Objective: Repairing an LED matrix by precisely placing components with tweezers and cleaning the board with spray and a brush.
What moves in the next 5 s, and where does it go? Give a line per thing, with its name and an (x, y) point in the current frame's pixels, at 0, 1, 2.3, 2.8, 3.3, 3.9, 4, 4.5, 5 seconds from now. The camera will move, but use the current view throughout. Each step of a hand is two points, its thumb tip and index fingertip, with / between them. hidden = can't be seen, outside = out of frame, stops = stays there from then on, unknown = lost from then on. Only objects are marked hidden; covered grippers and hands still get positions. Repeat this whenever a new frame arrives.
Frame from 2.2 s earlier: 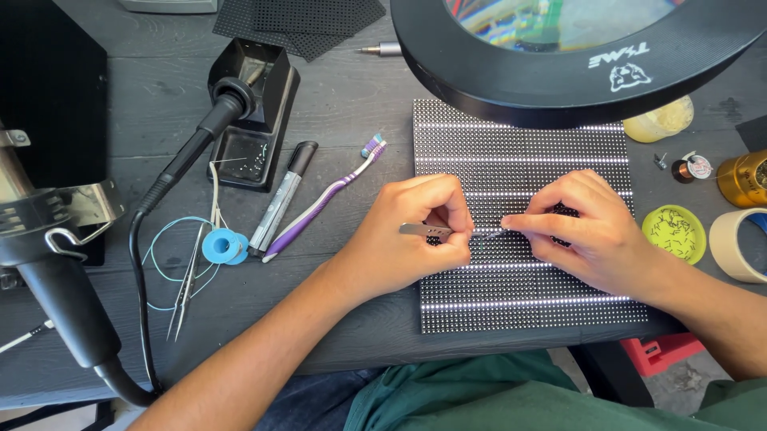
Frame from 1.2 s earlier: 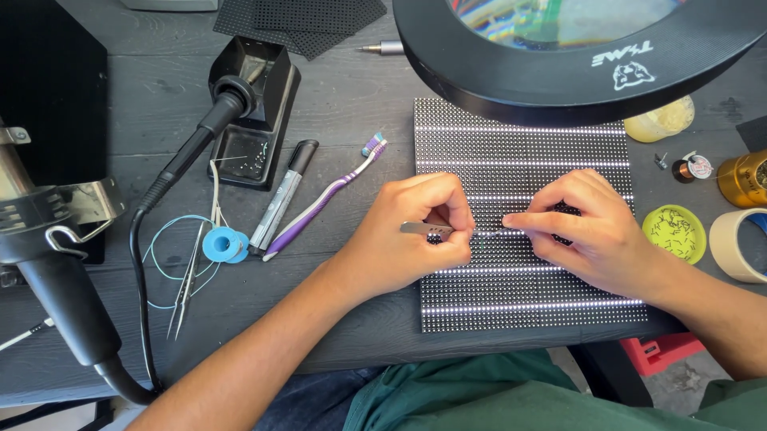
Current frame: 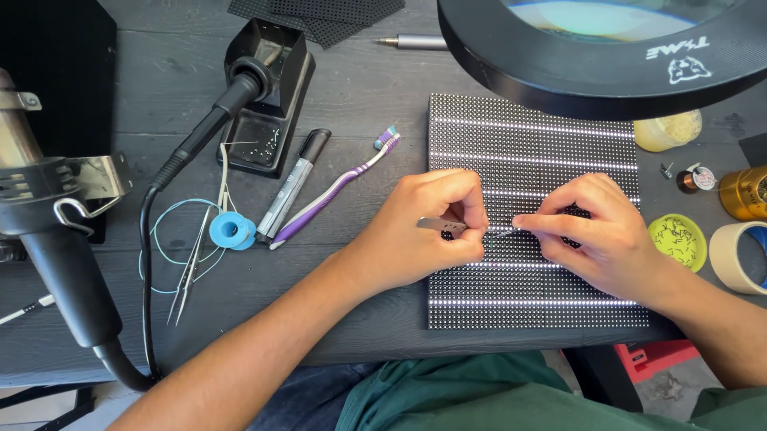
silver tweezers with holes in the handle: (451, 226) (452, 225) (502, 249) (487, 230) (466, 203) (445, 165) (446, 177) (455, 216) (454, 216)
black curved-tip tweezers: (525, 227) (525, 229) (592, 245) (611, 253) outside (728, 144) (714, 150) (575, 219) (546, 224)
left hand: (470, 238)/(468, 233) (473, 231)/(471, 230) (489, 271)/(511, 242) (571, 214)/(594, 196) (491, 188)/(497, 168) (479, 164)/(480, 156) (479, 178)/(477, 177) (472, 222)/(478, 212) (467, 221)/(466, 212)
right hand: (535, 228)/(520, 221) (537, 227)/(518, 221) (581, 286)/(581, 232) (608, 254)/(601, 240) (733, 113)/(748, 124) (675, 137)/(719, 124) (652, 148)/(701, 124) (592, 220)/(555, 203) (551, 219)/(532, 211)

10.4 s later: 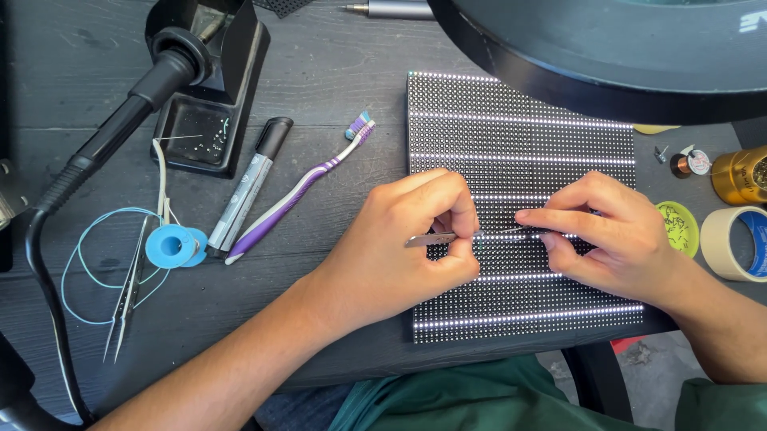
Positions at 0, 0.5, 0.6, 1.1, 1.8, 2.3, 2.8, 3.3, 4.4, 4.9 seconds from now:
silver tweezers with holes in the handle: (445, 238) (444, 236) (443, 236) (443, 239) (442, 241) (443, 238) (444, 241) (440, 226) (442, 220) (438, 217)
black curved-tip tweezers: (537, 231) (537, 231) (537, 231) (537, 231) (536, 232) (537, 231) (537, 231) (558, 227) (550, 279) (588, 296)
left hand: (458, 244)/(458, 239) (457, 240)/(458, 238) (458, 241)/(456, 236) (456, 244)/(454, 240) (455, 245)/(453, 241) (455, 244)/(455, 240) (455, 248)/(453, 244) (458, 229)/(458, 226) (474, 212)/(466, 207) (473, 210)/(465, 205)
right hand: (544, 226)/(524, 217) (546, 225)/(524, 218) (544, 229)/(525, 217) (543, 225)/(523, 218) (545, 226)/(522, 217) (542, 227)/(523, 217) (543, 228)/(522, 218) (558, 228)/(538, 216) (514, 325)/(494, 236) (538, 319)/(540, 262)

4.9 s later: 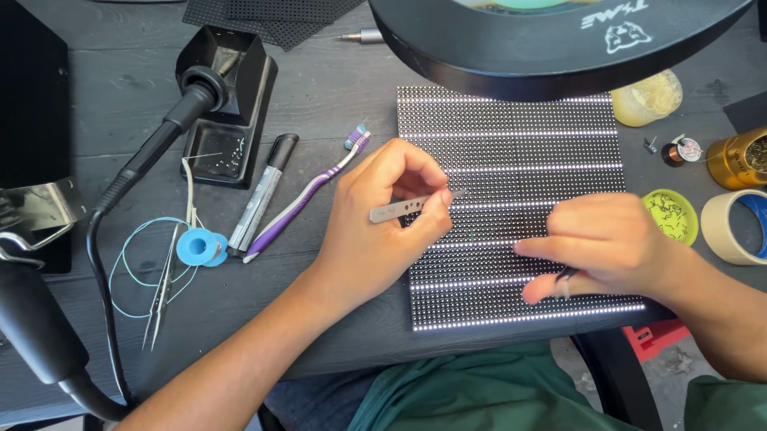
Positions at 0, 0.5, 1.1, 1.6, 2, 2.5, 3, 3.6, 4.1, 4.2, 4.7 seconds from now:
silver tweezers with holes in the handle: (415, 205) (421, 199) (436, 204) (442, 210) (447, 214) stops
black curved-tip tweezers: (566, 274) (583, 165) (555, 189) (544, 189) stops
left hand: (445, 197)/(436, 192) (443, 194)/(439, 192) (443, 219)/(452, 205) (446, 221)/(456, 211) stops
right hand: (522, 299)/(520, 246) (593, 175)/(578, 151) (554, 186)/(550, 179) (546, 185)/(537, 181) (543, 190)/(533, 182) (541, 193)/(532, 183) stops

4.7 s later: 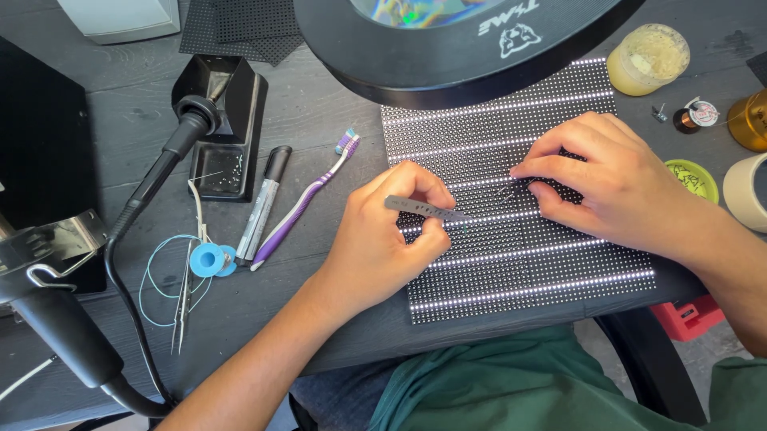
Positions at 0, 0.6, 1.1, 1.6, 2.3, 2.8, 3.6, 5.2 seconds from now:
silver tweezers with holes in the handle: (428, 210) (427, 210) (426, 210) (427, 214) (427, 213) (428, 213) (426, 213) (468, 253)
left hand: (428, 221)/(440, 209) (430, 221)/(439, 208) (428, 221)/(440, 209) (431, 226)/(440, 212) (433, 226)/(442, 212) (431, 226)/(440, 212) (429, 225)/(441, 213) (492, 251)/(489, 241)
right hand: (530, 184)/(516, 172) (534, 184)/(517, 175) (535, 183)/(518, 175) (533, 186)/(518, 175) (532, 186)/(517, 175) (533, 187)/(518, 176) (531, 187)/(516, 178) (520, 230)/(512, 204)

